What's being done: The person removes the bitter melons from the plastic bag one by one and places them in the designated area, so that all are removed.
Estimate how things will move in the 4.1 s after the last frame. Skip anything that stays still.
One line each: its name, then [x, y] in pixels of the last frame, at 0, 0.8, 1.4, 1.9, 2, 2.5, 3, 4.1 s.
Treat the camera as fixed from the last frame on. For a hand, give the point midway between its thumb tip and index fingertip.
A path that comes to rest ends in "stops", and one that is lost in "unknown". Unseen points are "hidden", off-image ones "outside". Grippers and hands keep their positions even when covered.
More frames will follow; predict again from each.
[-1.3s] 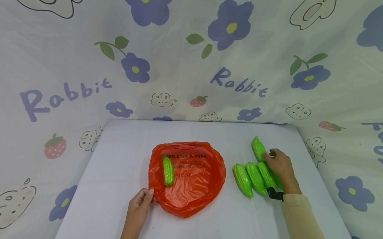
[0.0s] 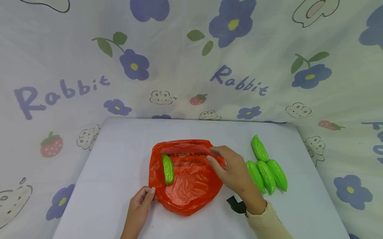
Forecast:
green bitter melon: [168, 169] [173, 167] [174, 166] [174, 165] [174, 165] [174, 165] [174, 169] [180, 169]
right hand: [202, 156] [169, 174] [166, 175] [167, 174] [167, 174] [170, 173] [171, 177] [177, 177]

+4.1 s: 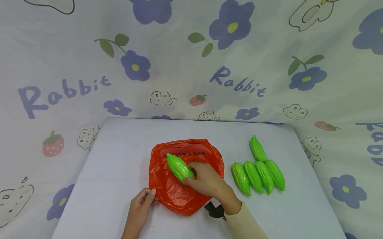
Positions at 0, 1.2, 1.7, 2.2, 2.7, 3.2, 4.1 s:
green bitter melon: [180, 169] [237, 159] [249, 150] [251, 150] [248, 148] [244, 149] [244, 150]
right hand: [177, 176] [234, 167] [247, 157] [248, 156] [247, 154] stops

